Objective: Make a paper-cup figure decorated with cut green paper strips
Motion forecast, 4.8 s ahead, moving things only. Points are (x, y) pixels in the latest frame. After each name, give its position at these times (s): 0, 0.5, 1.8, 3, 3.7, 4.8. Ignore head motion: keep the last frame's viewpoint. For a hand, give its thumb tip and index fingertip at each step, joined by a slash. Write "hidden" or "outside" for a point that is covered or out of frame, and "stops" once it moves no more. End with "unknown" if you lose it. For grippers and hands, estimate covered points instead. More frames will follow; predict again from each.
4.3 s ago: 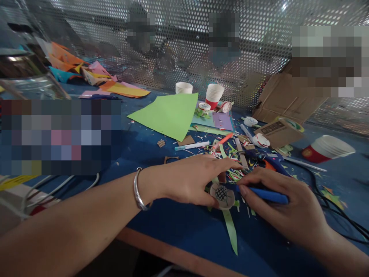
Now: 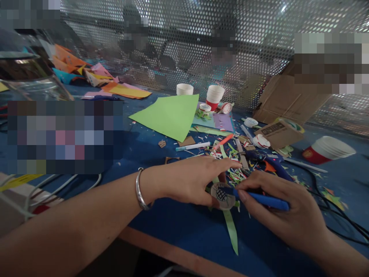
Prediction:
blue marker pen: (258, 199) (253, 201) (255, 206) (252, 203) (251, 201) (255, 204)
right hand: (241, 191)/(239, 194) (238, 194)/(234, 198) (238, 200)/(235, 206) (236, 196)/(233, 200) (237, 194)/(234, 199) (239, 198)/(237, 204)

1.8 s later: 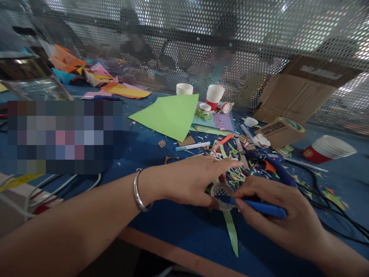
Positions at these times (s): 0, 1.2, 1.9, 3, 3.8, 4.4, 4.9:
right hand: (238, 200)/(235, 206) (236, 196)/(233, 200) (237, 194)/(234, 199) (239, 198)/(237, 204) (242, 197)/(240, 205) (242, 201)/(241, 209) (243, 198)/(244, 209)

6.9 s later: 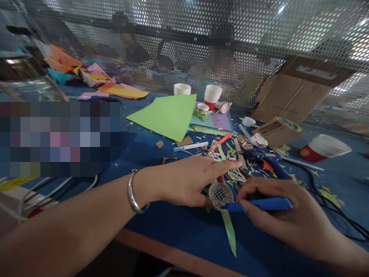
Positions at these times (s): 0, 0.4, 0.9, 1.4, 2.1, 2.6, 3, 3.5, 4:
blue marker pen: (259, 205) (258, 200) (258, 199) (263, 199) stops
right hand: (240, 199)/(240, 209) (240, 194)/(243, 205) (241, 193)/(242, 203) (245, 194)/(246, 204) (243, 194)/(244, 203) (242, 193)/(246, 204) (245, 193)/(248, 205) (246, 191)/(247, 202) (247, 189)/(250, 202)

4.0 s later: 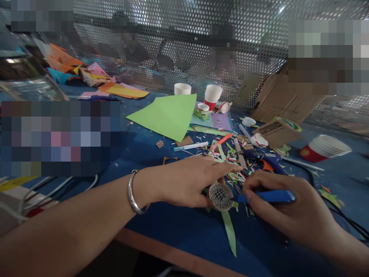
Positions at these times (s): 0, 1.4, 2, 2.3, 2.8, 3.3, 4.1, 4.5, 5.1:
right hand: (247, 189)/(250, 202) (244, 186)/(245, 198) (245, 189)/(246, 199) (246, 187)/(246, 197) (247, 186)/(246, 196) (248, 188)/(249, 200) (245, 184)/(246, 194) stops

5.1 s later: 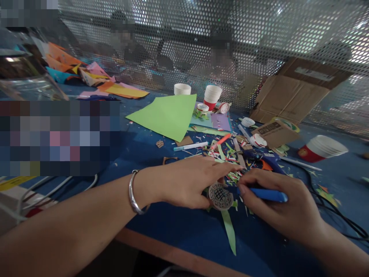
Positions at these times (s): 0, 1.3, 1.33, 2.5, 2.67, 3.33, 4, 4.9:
blue marker pen: (261, 193) (248, 191) (248, 191) (248, 197) (249, 198) (249, 198) (250, 194) (250, 195)
left hand: (215, 202)/(242, 169) (214, 200)/(238, 176) (214, 200)/(238, 176) (218, 204)/(244, 170) (219, 204)/(246, 171) (217, 205)/(245, 171) (216, 203)/(245, 173) (216, 203)/(245, 177)
right hand: (242, 184)/(243, 194) (234, 185)/(233, 190) (234, 185)/(233, 190) (232, 191)/(231, 195) (234, 192)/(232, 197) (232, 193)/(231, 198) (235, 188)/(233, 193) (236, 189)/(236, 195)

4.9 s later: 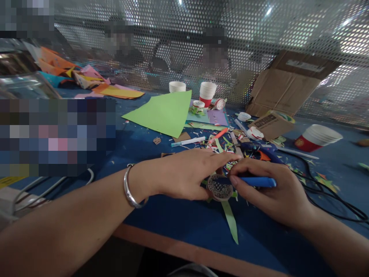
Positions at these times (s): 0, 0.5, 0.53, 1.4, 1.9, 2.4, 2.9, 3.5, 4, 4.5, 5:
blue marker pen: (248, 182) (261, 173) (262, 173) (272, 170) (283, 166) (285, 162) (285, 164) (295, 160) (297, 146) (294, 149) (284, 158)
small clear pen cap: hidden hidden hidden hidden hidden hidden hidden hidden hidden (192, 146) (222, 153)
left hand: (215, 194)/(243, 166) (216, 194)/(241, 158) (216, 194)/(240, 157) (227, 181)/(222, 176) (215, 156)/(211, 161) (235, 172)/(233, 146) (241, 173)/(235, 148) (216, 153)/(221, 143) (200, 140)/(203, 140) (193, 154)/(190, 153) (225, 159)/(224, 153)
right hand: (234, 177)/(234, 183) (242, 167)/(243, 175) (243, 166)/(243, 174) (251, 162)/(252, 171) (262, 156)/(261, 164) (266, 152)/(264, 162) (265, 154)/(262, 161) (272, 148)/(273, 159) (279, 138)/(282, 144) (273, 141)/(276, 150) (267, 151)/(265, 155)

